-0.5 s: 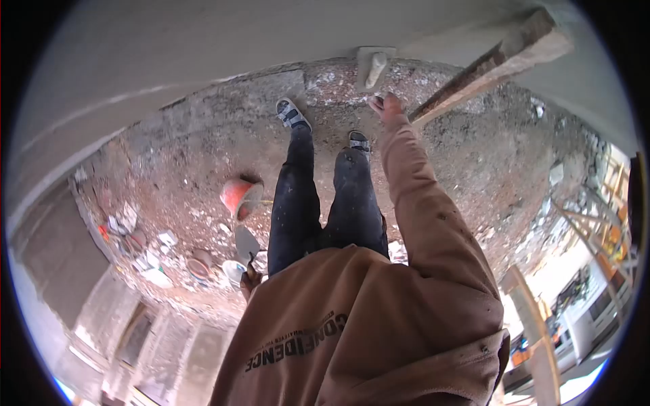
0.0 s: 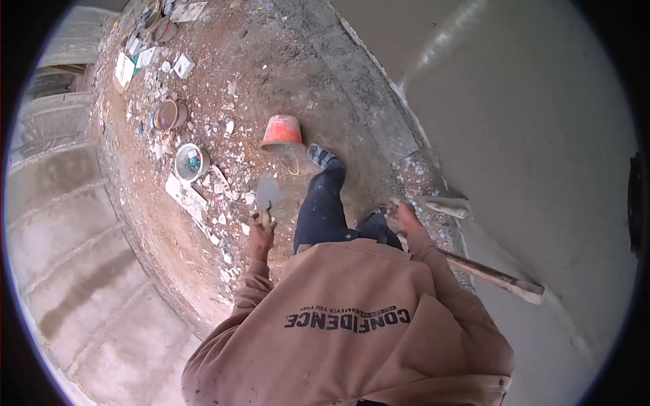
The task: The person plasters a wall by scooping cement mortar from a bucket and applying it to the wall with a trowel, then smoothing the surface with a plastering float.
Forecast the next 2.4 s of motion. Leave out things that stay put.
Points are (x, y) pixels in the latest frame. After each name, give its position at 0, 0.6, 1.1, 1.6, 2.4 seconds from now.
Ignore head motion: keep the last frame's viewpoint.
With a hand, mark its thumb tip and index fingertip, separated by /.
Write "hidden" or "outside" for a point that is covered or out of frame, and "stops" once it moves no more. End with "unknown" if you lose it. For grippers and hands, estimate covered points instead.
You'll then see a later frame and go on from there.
steel trowel with wooden handle: (267, 198) (303, 101) (328, 61) (346, 69) (324, 34)
red mortar bucket with yellow handle: (282, 135) (282, 135) (283, 134) (263, 64) (268, 34)
left hand: (276, 223)/(259, 215) (277, 146)/(272, 139) (274, 132)/(275, 127) (248, 56)/(244, 55) (255, 26)/(253, 30)
right hand: (395, 199)/(391, 199) (304, 118)/(306, 120) (329, 69)/(333, 71) (345, 73)/(353, 77) (323, 38)/(325, 41)

